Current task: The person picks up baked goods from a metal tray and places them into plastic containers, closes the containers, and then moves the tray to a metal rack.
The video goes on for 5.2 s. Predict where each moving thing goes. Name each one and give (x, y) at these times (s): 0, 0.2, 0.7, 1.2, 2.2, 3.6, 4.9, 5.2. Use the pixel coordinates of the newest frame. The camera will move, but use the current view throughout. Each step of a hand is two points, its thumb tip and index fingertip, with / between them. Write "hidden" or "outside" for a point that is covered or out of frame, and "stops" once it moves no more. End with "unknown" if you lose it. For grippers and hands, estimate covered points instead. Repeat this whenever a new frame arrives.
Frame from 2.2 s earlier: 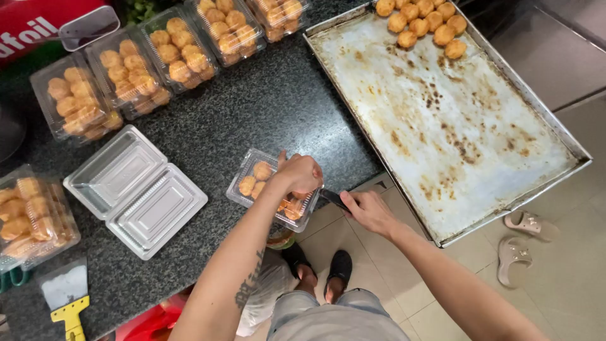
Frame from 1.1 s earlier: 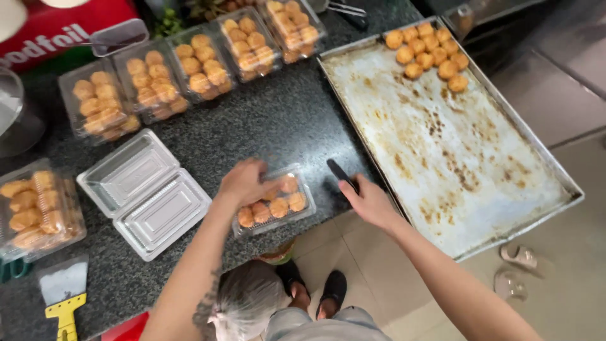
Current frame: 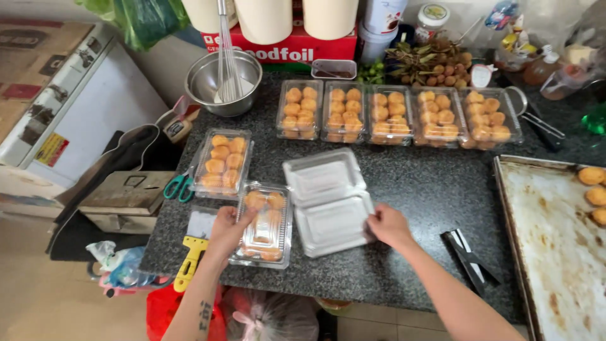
clear clamshell box filled with pastries: (263, 224) (281, 207) (275, 179) (272, 169) (267, 175) stops
stack of open empty clamshell boxes: (329, 201) (364, 203) (370, 200) (371, 201) (373, 200) (366, 209) (376, 223) (361, 222)
left hand: (254, 210)/(240, 211) (271, 196)/(262, 200) (292, 190)/(282, 170) (292, 181)/(281, 160) (398, 234)/(400, 228) (396, 222)/(400, 226) (409, 223)/(412, 224) (397, 221)/(400, 225)
right hand: (370, 217)/(375, 215) (402, 224)/(407, 225) (406, 224)/(411, 225) (407, 224)/(411, 226) (417, 225)/(414, 202) (411, 222)/(410, 196) (429, 225)/(421, 202) (414, 222)/(406, 202)

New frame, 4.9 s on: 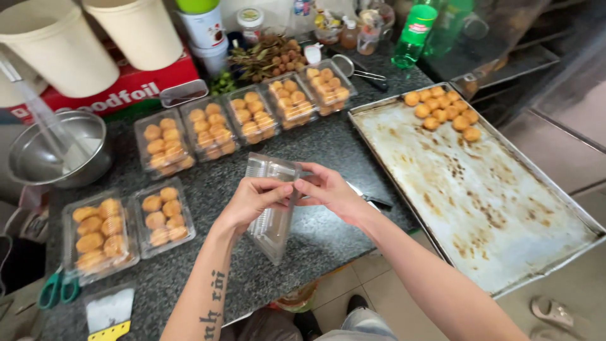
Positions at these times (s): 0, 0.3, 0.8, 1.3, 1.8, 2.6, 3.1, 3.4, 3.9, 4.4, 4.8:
black stapler: (371, 199) (371, 199) (371, 199) (371, 199) (371, 199) (371, 199) (381, 191) (384, 189) (389, 207) stops
stack of open empty clamshell boxes: (273, 204) (262, 210) (262, 208) (261, 206) (263, 205) (262, 216) (234, 217) stops
single clear clamshell box: hidden hidden hidden hidden hidden (209, 155) (312, 144) (334, 157) (338, 171) stops
round golden pastry: (431, 123) (431, 123) (431, 123) (431, 123) (431, 123) (431, 123) (431, 123) (431, 123) (431, 123) (428, 118) (337, 145)
left hand: (287, 188)/(292, 188) (276, 192)/(284, 194) (276, 191)/(283, 192) (275, 182)/(279, 182) (271, 179)/(273, 177) (161, 145)/(161, 140) (321, 149)/(320, 138) (365, 188)/(369, 178) (341, 141)/(335, 131) (301, 166)/(292, 164) (305, 173)/(307, 175)
right hand: (298, 182)/(291, 167) (287, 185)/(279, 173) (286, 187)/(276, 171) (281, 190)/(273, 168) (291, 183)/(285, 165) (295, 220)/(292, 214) (379, 203)/(389, 184) (387, 175)/(391, 169) (436, 120)/(450, 111) (424, 114)/(439, 110) (339, 141)/(342, 131)

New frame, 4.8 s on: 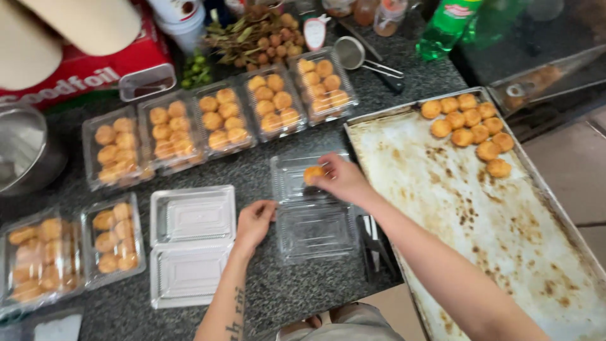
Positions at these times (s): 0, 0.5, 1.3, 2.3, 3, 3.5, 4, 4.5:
round golden pastry: (313, 174) (288, 195) hidden (298, 194) stops
round golden pastry: (440, 128) (440, 128) (442, 126) (315, 188) (318, 193) stops
round golden pastry: (488, 151) (488, 151) (488, 151) (488, 151) (488, 151) (510, 153) (479, 131) (334, 178)
left hand: (272, 204)/(276, 205) (272, 207)/(273, 204) (326, 150)/(325, 146) (291, 173)/(290, 167) (330, 157)/(330, 152) (371, 153)/(371, 149) (342, 150)/(342, 145) (278, 180)/(265, 165)
right hand: (312, 177)/(320, 160) (290, 191)/(295, 179) (440, 128)/(453, 116) (315, 192)/(316, 174) (424, 150)/(430, 141) (502, 150)/(517, 141) (484, 128)/(502, 116) (337, 181)/(334, 165)

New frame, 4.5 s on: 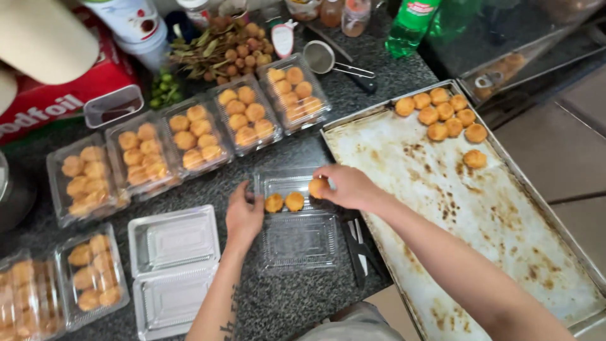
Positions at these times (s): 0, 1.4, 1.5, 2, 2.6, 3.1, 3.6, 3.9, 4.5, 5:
round golden pastry: (318, 188) (329, 200) stops
round golden pastry: (404, 106) (406, 106) (393, 104) (288, 182) (286, 190) stops
round golden pastry: (437, 131) (437, 131) (437, 131) (437, 131) (437, 131) (447, 127) (423, 125) (331, 153) (305, 186) (305, 186)
round golden pastry: (428, 115) (428, 115) (428, 115) (428, 115) (428, 115) (428, 115) (428, 115) (428, 115) (428, 115) (443, 109)
left hand: (260, 195)/(246, 181) (277, 164)/(274, 156) (270, 170)/(266, 162) (267, 214)/(263, 201) (262, 186)/(259, 178) (317, 152)/(315, 145) (300, 159)/(298, 151) (267, 181)/(264, 175) (261, 192)/(258, 185) (315, 158)/(312, 150)
right hand: (319, 192)/(315, 176) (406, 105)/(417, 94) (393, 104)/(407, 94) (282, 184)/(290, 172) (322, 152)/(328, 152) (443, 126)/(456, 114) (419, 120)/(436, 112) (326, 152)/(338, 142) (309, 173)/(322, 169) (445, 112)/(455, 100)

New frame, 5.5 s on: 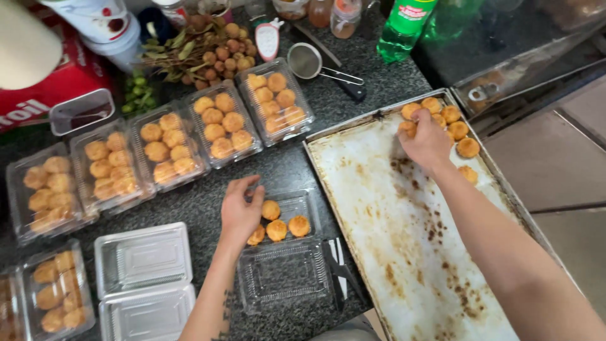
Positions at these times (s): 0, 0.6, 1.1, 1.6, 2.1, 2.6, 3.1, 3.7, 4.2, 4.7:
round golden pastry: (408, 128) (289, 204) (286, 214) (286, 214) (286, 214) (286, 214) (286, 214) (288, 210) stops
round golden pastry: (467, 175) (467, 175) (467, 175) (467, 173) (443, 151) (355, 156) (330, 192) (321, 190) (308, 197) (305, 200)
left hand: (261, 188)/(257, 178) (227, 221)/(224, 211) (245, 212)/(243, 201) (349, 173)/(349, 160) (325, 173)/(323, 161) (273, 224)/(270, 210) (255, 273)/(254, 258) (282, 219)/(282, 208) (279, 211)/(282, 205) (277, 213)/(280, 204)
right hand: (401, 131)/(415, 117) (279, 212)/(289, 198) (325, 191)/(330, 189) (477, 185)/(479, 154) (440, 161)/(450, 141) (346, 186)/(350, 153) (315, 225)/(321, 198) (308, 209)/(314, 190) (306, 214)/(301, 194) (307, 212)/(303, 202)

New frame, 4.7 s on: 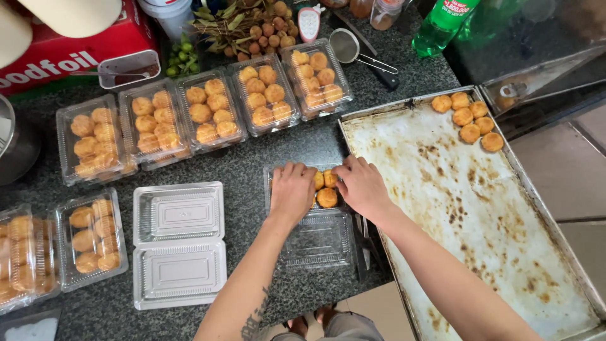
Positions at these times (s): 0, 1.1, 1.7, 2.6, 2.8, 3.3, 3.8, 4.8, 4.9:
black stapler: (365, 244) (362, 239) (359, 251) (346, 291) (350, 306) (339, 312) (336, 311) (369, 295) (365, 297)
single clear clamshell box: (309, 214) (292, 260) (271, 256) (291, 273) (298, 272) (304, 281) (304, 280) (293, 244) (292, 239)
round golden pastry: (327, 197) (311, 265) hidden hidden hidden hidden hidden hidden hidden
round golden pastry: (317, 179) (316, 255) hidden hidden hidden hidden hidden hidden hidden
round golden pastry: (330, 178) (335, 308) hidden hidden hidden hidden hidden hidden hidden
left hand: (312, 182)/(314, 174) (256, 327)/(267, 311) (281, 282)/(259, 259) (300, 304)/(295, 275) (307, 302)/(303, 275) (316, 317)/(320, 285) (317, 316)/(320, 284) (297, 296)/(273, 284) (302, 296)/(301, 297)
right hand: (339, 184)/(336, 174) (353, 270)/(371, 264) (373, 246)/(350, 259) (359, 290)/(348, 312) (359, 306)/(356, 330) (349, 318)/(351, 334) (344, 315)/(348, 336) (385, 298)/(369, 319) (381, 299)/(366, 320)

